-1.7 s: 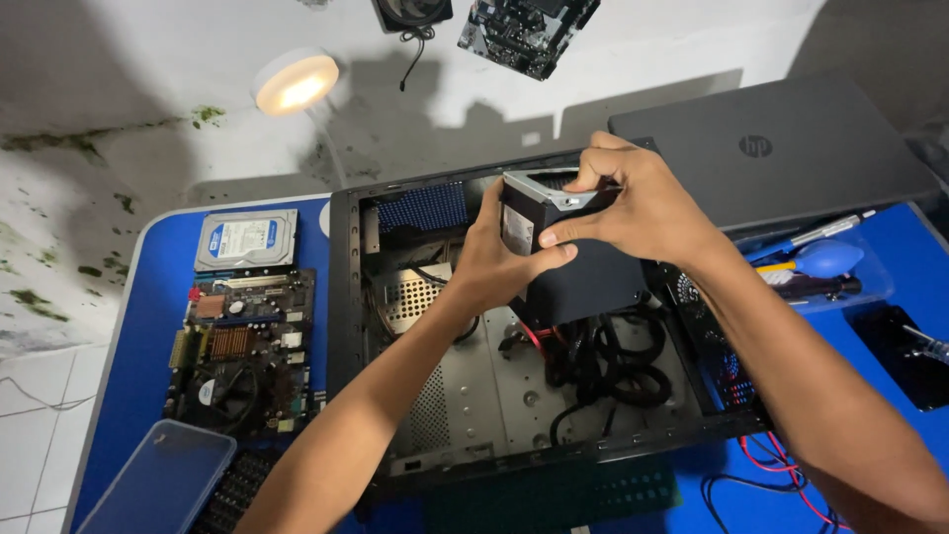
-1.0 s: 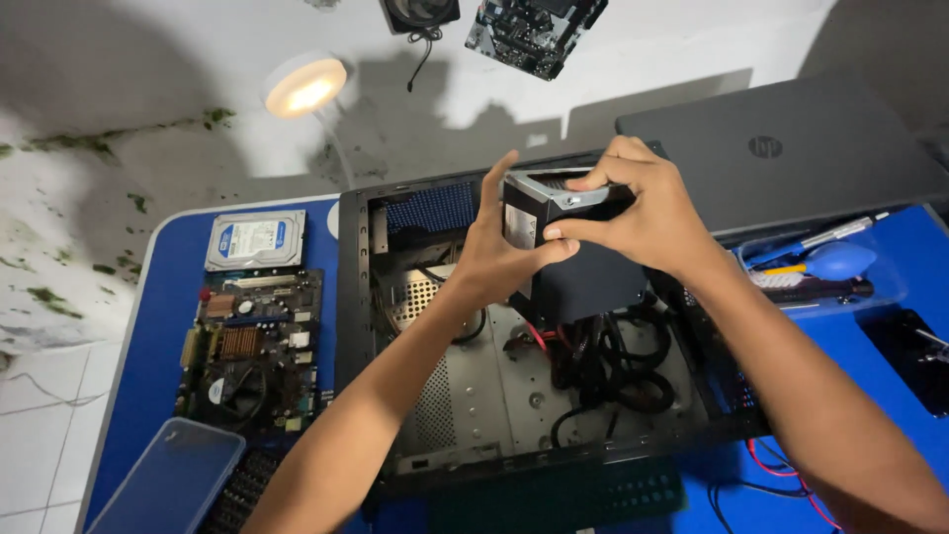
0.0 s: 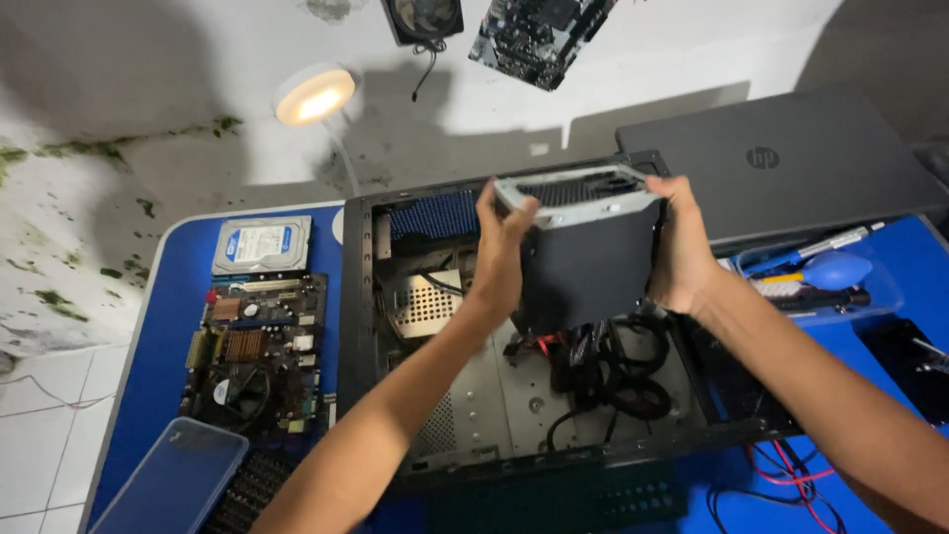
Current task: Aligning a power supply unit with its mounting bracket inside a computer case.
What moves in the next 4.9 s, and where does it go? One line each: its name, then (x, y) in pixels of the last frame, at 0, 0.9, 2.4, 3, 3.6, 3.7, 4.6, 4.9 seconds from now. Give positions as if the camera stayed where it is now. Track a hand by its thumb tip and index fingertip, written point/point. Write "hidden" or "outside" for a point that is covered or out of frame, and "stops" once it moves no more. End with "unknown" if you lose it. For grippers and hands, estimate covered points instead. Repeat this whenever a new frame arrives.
black power supply unit with silver vented plate: (584, 249) (597, 252) (589, 265) (588, 267) (584, 269) (582, 266) (566, 258) (560, 259)
left hand: (537, 196)/(494, 179) (517, 194)/(537, 212) (525, 193)/(544, 222) (524, 201)/(534, 227) (517, 205)/(535, 228) (517, 197)/(538, 225) (505, 196)/(525, 222) (497, 194)/(515, 221)
right hand: (644, 168)/(603, 205) (654, 182)/(610, 210) (575, 192)/(586, 203) (573, 199)/(593, 205) (588, 181)/(593, 196) (606, 171)/(592, 200) (629, 207)/(585, 231) (633, 248)/(580, 252)

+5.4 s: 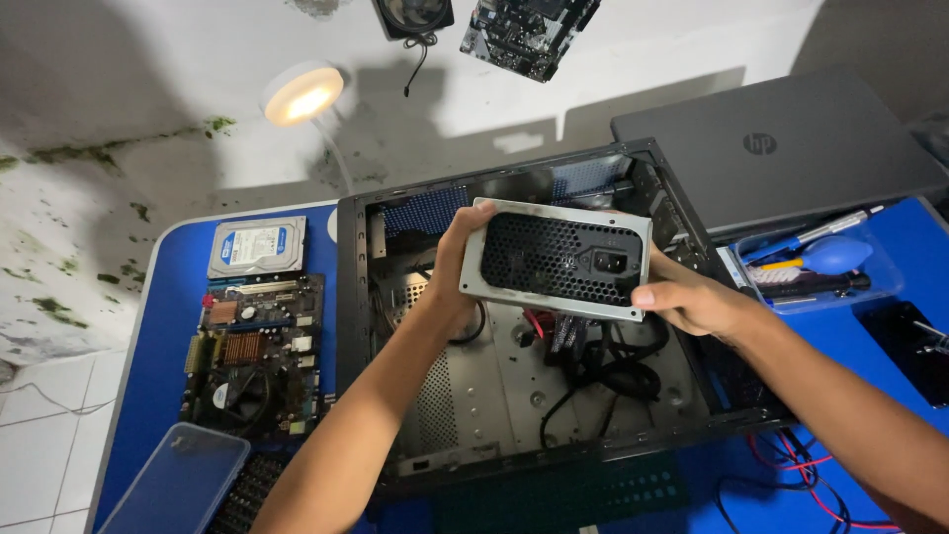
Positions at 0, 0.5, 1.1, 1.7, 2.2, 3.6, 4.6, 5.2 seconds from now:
black power supply unit with silver vented plate: (556, 260) (560, 248) (561, 256) (584, 240) (585, 237) (596, 256) (573, 248) (599, 225)
left hand: (495, 190)/(504, 223) (498, 175)/(511, 222) (485, 190)/(530, 214) (534, 197)/(559, 221) (531, 200)/(556, 227) (534, 195)/(547, 230) (514, 183)/(525, 215) (542, 192)/(516, 195)
right hand: (629, 304)/(594, 229) (602, 320)/(620, 203) (593, 328)/(605, 205) (635, 246)/(597, 246) (614, 241)/(599, 248) (638, 196)/(621, 228) (635, 273)/(603, 254) (674, 201)/(626, 217)

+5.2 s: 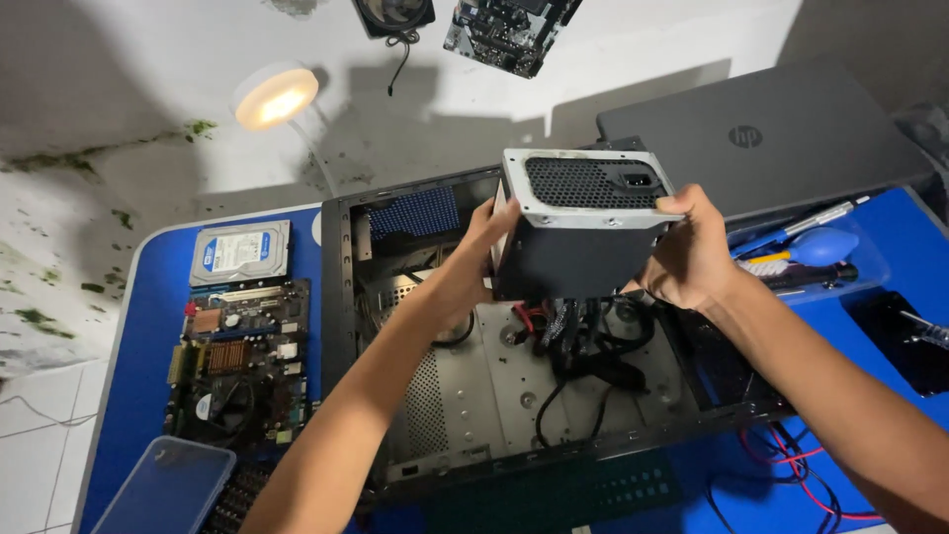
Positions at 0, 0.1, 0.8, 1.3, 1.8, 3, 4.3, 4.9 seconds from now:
black power supply unit with silver vented plate: (583, 223) (583, 218) (569, 227) (568, 226) (570, 230) (568, 231) (552, 247) (555, 253)
left hand: (522, 191)/(500, 193) (555, 247)/(497, 191) (586, 235)/(505, 213) (592, 263)/(504, 224) (572, 232)/(506, 224) (585, 261)/(514, 224) (522, 338)/(533, 177) (543, 348)/(542, 183)
right hand: (657, 197)/(611, 213) (661, 187)/(609, 203) (670, 166)/(650, 186) (565, 258)/(602, 185) (554, 213)/(574, 187) (554, 239)/(569, 183) (537, 315)/(534, 226) (541, 323)/(541, 231)

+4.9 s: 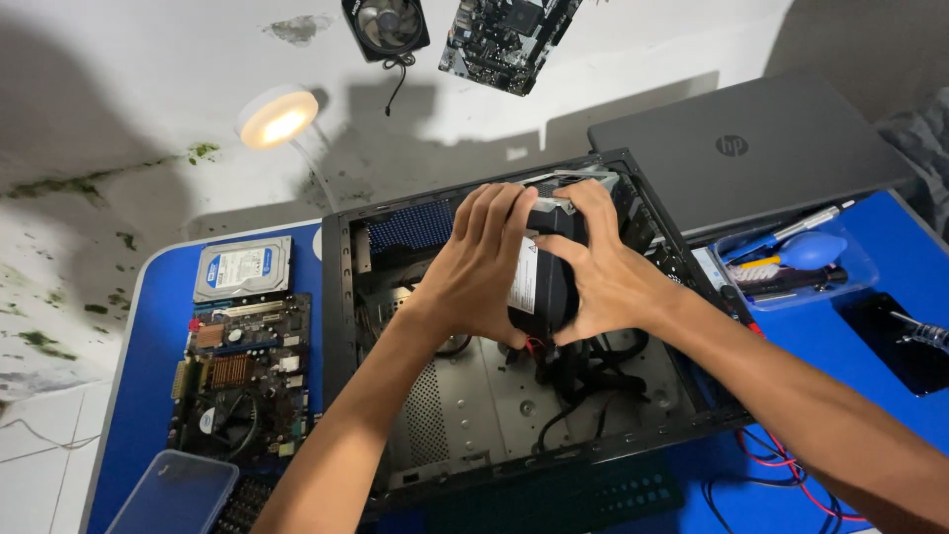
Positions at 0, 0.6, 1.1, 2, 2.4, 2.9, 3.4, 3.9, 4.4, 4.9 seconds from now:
black power supply unit with silver vented plate: (549, 260) (548, 256) (548, 258) (549, 259) (560, 245) (568, 237) (591, 243) (582, 240) (569, 252) (580, 258)
left hand: (540, 353)/(534, 193) (537, 345)/(534, 195) (513, 333)/(496, 176) (512, 325)/(532, 190) (587, 299)/(498, 177) (544, 287)/(501, 205) (547, 307)/(524, 202) (497, 178)/(522, 175) (518, 189)/(537, 217) (523, 210)/(526, 249)
right hand: (538, 329)/(534, 238) (539, 330)/(539, 238) (547, 333)/(554, 238) (544, 340)/(546, 241) (537, 303)/(552, 233) (565, 248)/(602, 176) (646, 155)/(596, 198) (630, 185)/(599, 207) (586, 183)/(582, 200) (513, 195)/(531, 219)

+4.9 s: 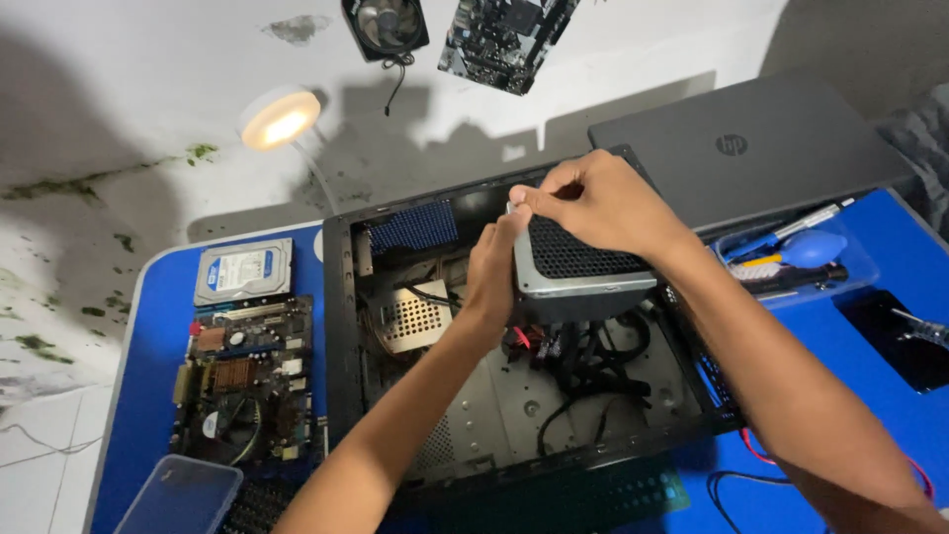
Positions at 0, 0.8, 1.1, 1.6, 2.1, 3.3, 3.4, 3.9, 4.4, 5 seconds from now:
black power supply unit with silver vented plate: (584, 257) (587, 265) (586, 272) (583, 253) (563, 246) (558, 246) (563, 244) (553, 265) (561, 267) (570, 262)
left hand: (527, 210)/(529, 248) (535, 207)/(553, 245) (532, 211)/(545, 242) (515, 208)/(527, 216) (496, 199)/(508, 220) (492, 182)/(504, 238) (476, 179)/(496, 245) (516, 209)/(557, 244) (542, 215)/(577, 245) (553, 215)/(589, 245)
right hand: (517, 195)/(534, 219) (527, 198)/(553, 229) (526, 205)/(557, 234) (608, 126)/(604, 144) (629, 152)/(586, 208) (617, 184)/(579, 231) (621, 184)/(582, 227) (611, 203)/(585, 239) (600, 193)/(577, 229) (611, 189)/(574, 215)

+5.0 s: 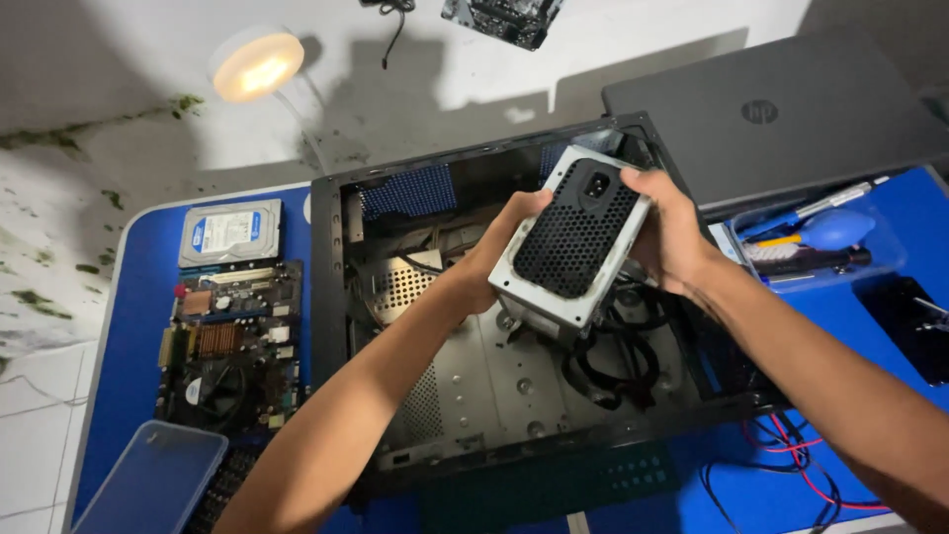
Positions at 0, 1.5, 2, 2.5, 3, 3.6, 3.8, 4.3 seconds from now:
black power supply unit with silver vented plate: (572, 242) (550, 224) (546, 225) (548, 220) (576, 219) (590, 217) (589, 217) (554, 217)
left hand: (556, 189)/(594, 223) (537, 160)/(571, 181) (531, 167)/(564, 194) (531, 171)/(565, 197) (536, 172)/(520, 199) (551, 187)/(517, 199) (552, 189)/(517, 203) (532, 170)/(542, 215)
right hand: (622, 163)/(579, 190) (569, 217)/(590, 180) (556, 248)/(561, 210) (546, 270)/(585, 186) (612, 165)/(567, 205) (637, 161)/(583, 204) (638, 155)/(578, 203) (610, 156)/(564, 202)

